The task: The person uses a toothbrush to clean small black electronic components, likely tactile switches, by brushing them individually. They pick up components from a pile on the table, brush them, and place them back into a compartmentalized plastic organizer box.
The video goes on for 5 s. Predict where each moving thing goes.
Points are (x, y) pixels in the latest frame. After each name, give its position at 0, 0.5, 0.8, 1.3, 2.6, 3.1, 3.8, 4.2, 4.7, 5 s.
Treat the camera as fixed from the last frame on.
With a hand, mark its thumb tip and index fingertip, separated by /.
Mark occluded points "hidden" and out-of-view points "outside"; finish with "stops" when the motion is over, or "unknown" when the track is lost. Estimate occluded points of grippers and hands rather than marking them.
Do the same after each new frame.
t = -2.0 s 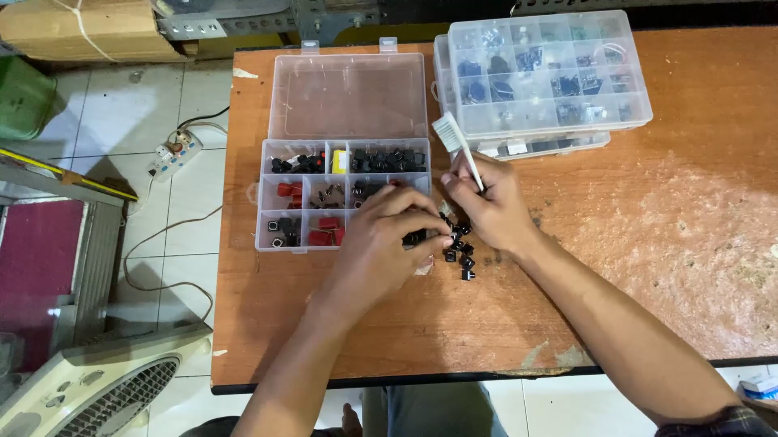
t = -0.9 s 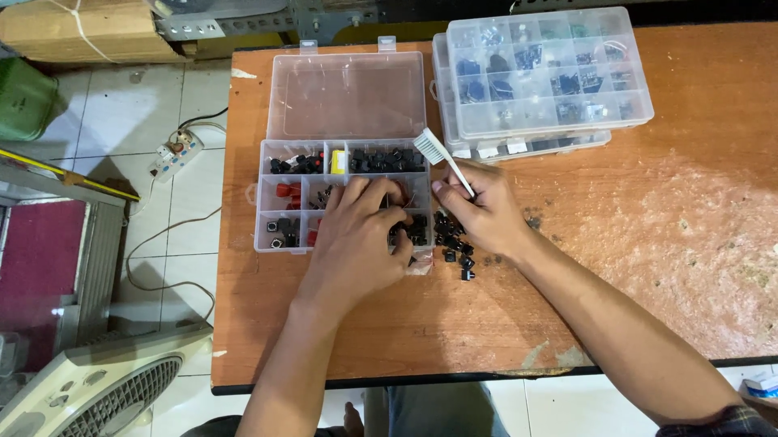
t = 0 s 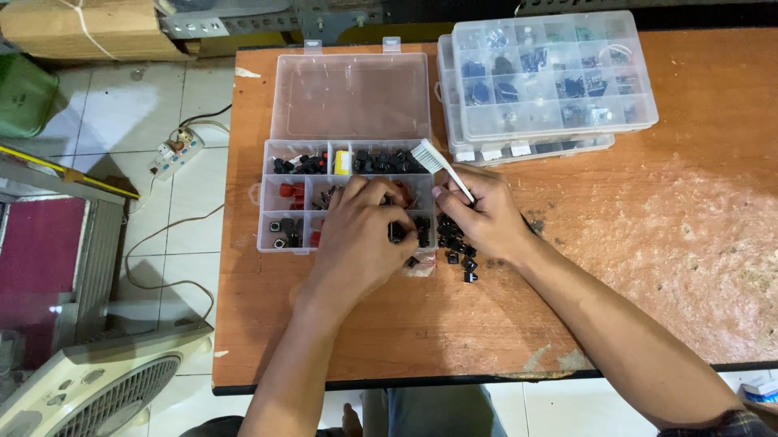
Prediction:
white toothbrush: (446, 169) (456, 161) (456, 165) (403, 211) (357, 164) stops
left hand: (416, 238)/(407, 231) (452, 229)/(447, 228) (394, 193)/(393, 184) (445, 221)/(450, 196) (354, 187)/(355, 184) (355, 185)/(354, 185) (354, 184)/(352, 188) (352, 185)/(352, 184) (354, 184)/(344, 192) (355, 186)/(344, 193)
right hand: (434, 198)/(466, 218) (444, 194)/(471, 212) (437, 195)/(469, 215) (428, 241)/(439, 234) (423, 268)/(402, 235) (414, 264)/(402, 227) (405, 248)/(404, 237) (410, 230)/(401, 227) (482, 238)/(472, 227) (477, 224)/(460, 210)

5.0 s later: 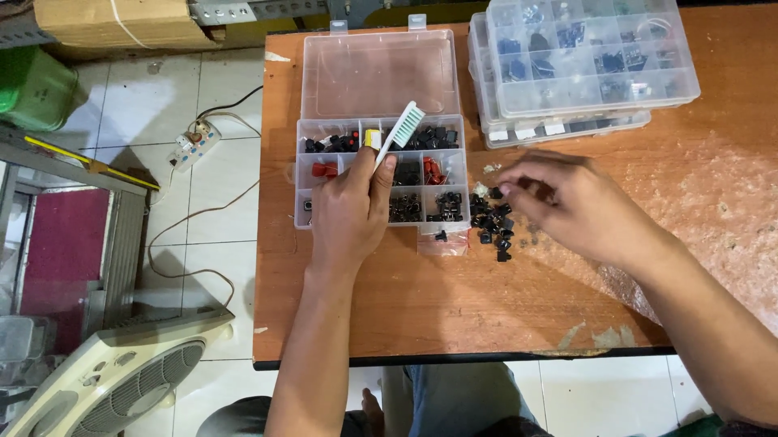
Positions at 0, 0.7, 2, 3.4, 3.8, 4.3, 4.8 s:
right hand: (513, 201)/(495, 188) (459, 232)/(437, 215) (455, 235)/(437, 209) (465, 246)/(441, 222) (475, 222)/(447, 214) (473, 222)/(445, 213) (464, 222)/(444, 211)

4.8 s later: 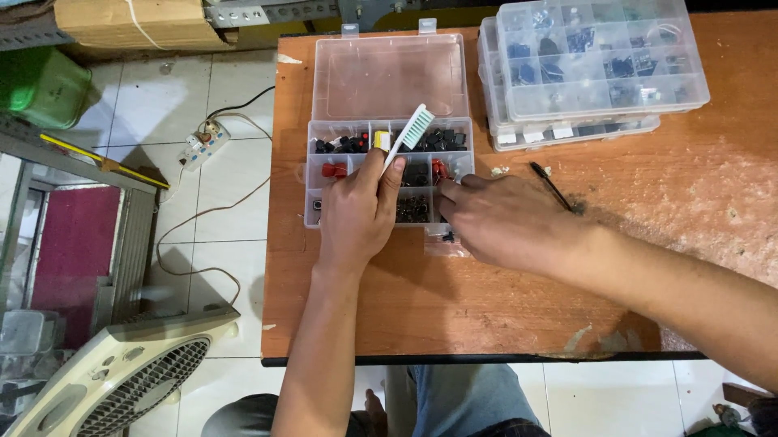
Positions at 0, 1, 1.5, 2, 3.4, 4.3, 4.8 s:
right hand: (470, 223)/(450, 212) (474, 222)/(464, 211) (512, 228)/(491, 202) (507, 211)/(479, 203) (474, 222)/(446, 214) (520, 220)/(488, 204) (471, 200)/(456, 208)

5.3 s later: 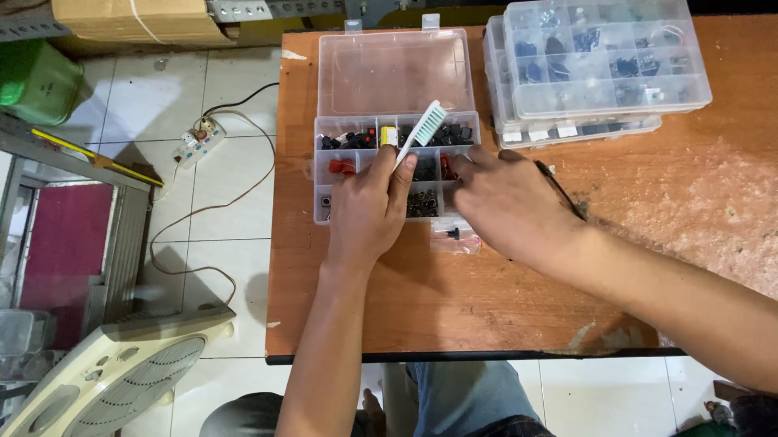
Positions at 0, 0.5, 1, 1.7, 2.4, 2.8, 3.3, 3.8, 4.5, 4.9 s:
white toothbrush: (411, 138) (413, 137) (410, 138) (409, 135) (409, 137) (408, 137) (410, 138) (498, 170) (513, 173) (522, 157)
black and silver tactile switch: hidden hidden (469, 208) (511, 195) hidden hidden hidden hidden hidden hidden
left hand: (408, 162)/(406, 159) (410, 162)/(406, 160) (410, 162)/(407, 162) (408, 162)/(396, 171) (409, 163)/(396, 168) (409, 164)/(397, 167) (408, 165)/(401, 173) (468, 187)/(472, 185) (447, 182)/(459, 167) (456, 184)/(475, 163)
right hand: (485, 204)/(472, 206) (491, 212)/(483, 210) (479, 206)/(477, 199) (520, 215)/(514, 206) (468, 244)/(451, 214) (520, 237)/(509, 224) (485, 181)/(475, 172) (482, 181)/(475, 168) (500, 175)/(488, 164) (501, 164)/(498, 164)

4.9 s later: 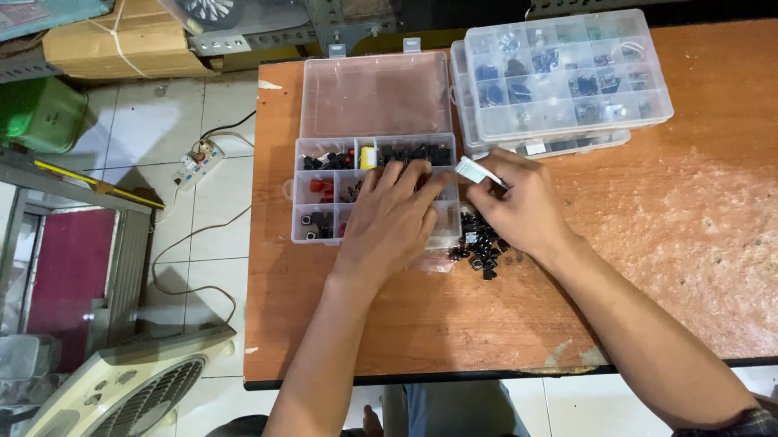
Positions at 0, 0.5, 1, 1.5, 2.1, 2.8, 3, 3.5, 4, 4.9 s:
white toothbrush: (492, 178) (477, 185) (485, 150) (493, 162) (476, 177) (482, 177) (483, 176) (481, 185) (475, 184) (474, 180)
left hand: (429, 207)/(448, 185) (417, 202)/(429, 180) (430, 212)/(452, 186) (453, 181)/(451, 162) (427, 192)/(426, 193) (438, 190)/(441, 188) (437, 197)/(438, 193) (435, 187)/(428, 188) (454, 203)/(435, 185) (435, 192)/(424, 197)
right hand: (473, 186)/(469, 186) (472, 195)/(458, 181) (476, 177)/(462, 168) (477, 183)/(468, 176) (467, 192)/(456, 181) (474, 192)/(464, 179) (478, 193)/(467, 180) (481, 188)/(464, 185) (469, 188)/(444, 174) (469, 187)/(452, 177)

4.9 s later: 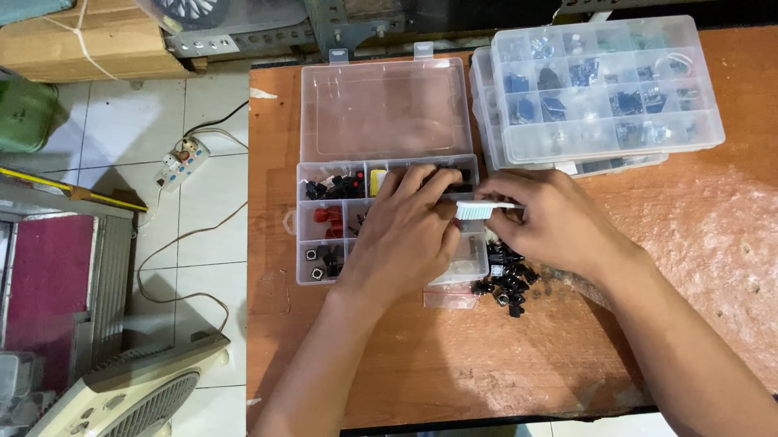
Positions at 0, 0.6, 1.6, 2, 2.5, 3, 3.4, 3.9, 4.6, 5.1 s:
white toothbrush: (497, 206) (500, 210) (491, 214) (488, 220) (498, 213) (493, 219) (499, 218) (505, 216) (491, 213) (484, 201)
left hand: (456, 222)/(440, 224) (460, 222)/(446, 218) (448, 226)/(443, 216) (447, 230)/(440, 219) (449, 224)/(439, 220) (450, 225)/(447, 217) (449, 225)/(446, 222) (443, 224)/(442, 226) (446, 225)/(437, 231) (436, 226)/(441, 233)
right hand: (491, 214)/(471, 202) (495, 216)/(476, 209) (506, 214)/(473, 209) (494, 218)/(460, 217) (503, 211)/(470, 208) (499, 213)/(465, 217) (505, 209)/(471, 217) (507, 207)/(473, 221) (490, 210)/(462, 209) (477, 212)/(459, 198)

